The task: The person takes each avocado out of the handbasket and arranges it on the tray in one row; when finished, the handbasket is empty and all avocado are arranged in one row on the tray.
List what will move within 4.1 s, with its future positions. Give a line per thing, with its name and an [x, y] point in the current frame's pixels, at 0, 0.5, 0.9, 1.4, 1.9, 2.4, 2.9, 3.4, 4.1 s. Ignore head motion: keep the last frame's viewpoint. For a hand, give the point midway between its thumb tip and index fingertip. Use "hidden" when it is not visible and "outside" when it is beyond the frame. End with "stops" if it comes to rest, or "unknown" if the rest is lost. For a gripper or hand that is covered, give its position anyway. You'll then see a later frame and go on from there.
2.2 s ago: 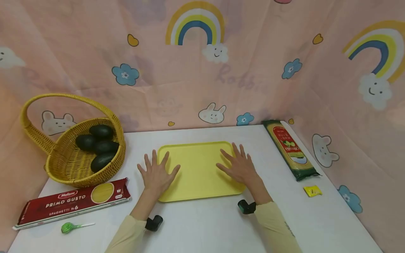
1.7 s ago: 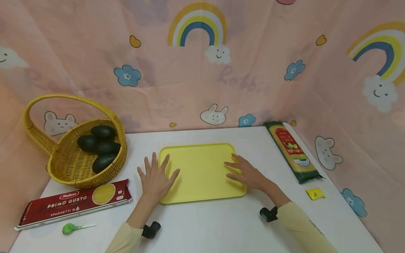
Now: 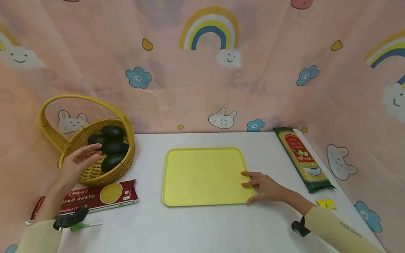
dark green avocado: [112, 162] [112, 162] [112, 162] [112, 162] [112, 162] [114, 160] [106, 161] [99, 161] [96, 153]
left hand: [107, 150] [115, 152] [120, 156] [117, 159] [125, 158] [124, 156] [112, 155] [103, 156] [97, 148]

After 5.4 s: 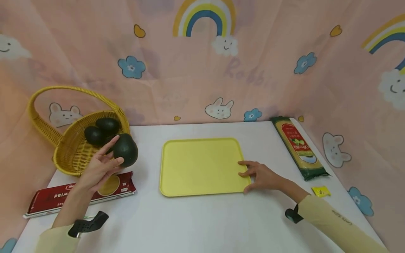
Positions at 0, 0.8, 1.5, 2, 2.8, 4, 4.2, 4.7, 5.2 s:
dark green avocado: [125, 150] [168, 143] [195, 143] [210, 143] [226, 143] [234, 142] [234, 141] [230, 141] [234, 141]
left hand: [128, 147] [173, 139] [201, 138] [216, 138] [233, 138] stops

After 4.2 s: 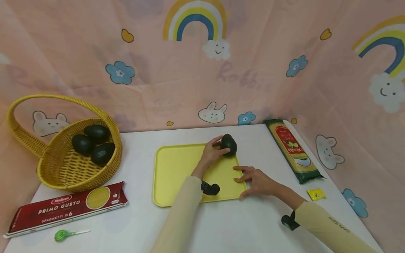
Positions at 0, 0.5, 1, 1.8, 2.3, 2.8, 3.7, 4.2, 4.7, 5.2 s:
left hand: [231, 142] [228, 143] [231, 143] [226, 144] [207, 142] [177, 144] [100, 148] [110, 143] [109, 148] [115, 148]

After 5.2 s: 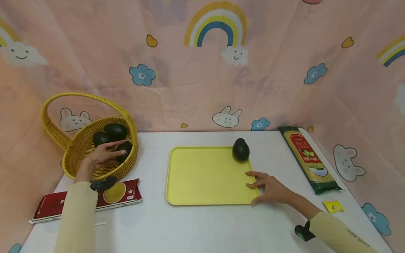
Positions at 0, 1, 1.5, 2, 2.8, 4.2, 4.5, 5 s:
dark green avocado: [122, 151] [113, 154] [109, 154] [109, 155] [125, 157] [174, 156] [185, 155] [198, 154]
left hand: [132, 146] [118, 148] [110, 150] [108, 152] [125, 156] [178, 154] [190, 153] [203, 152]

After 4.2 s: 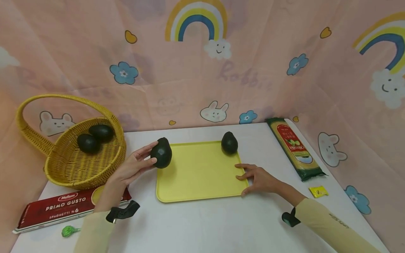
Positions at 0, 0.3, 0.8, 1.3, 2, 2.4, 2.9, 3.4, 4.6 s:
dark green avocado: [161, 153] [173, 152] [187, 151] [198, 149] [211, 143] stops
left hand: [166, 151] [178, 150] [191, 148] [202, 146] [219, 140] [220, 140] [209, 140] [146, 138] [94, 137]

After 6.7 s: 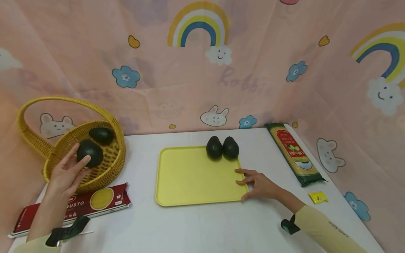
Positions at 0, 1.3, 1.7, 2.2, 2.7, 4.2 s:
dark green avocado: [90, 153] [137, 160] [153, 159] [168, 153] [176, 151] [198, 149]
left hand: [91, 148] [142, 156] [158, 156] [174, 151] [183, 147] [201, 145]

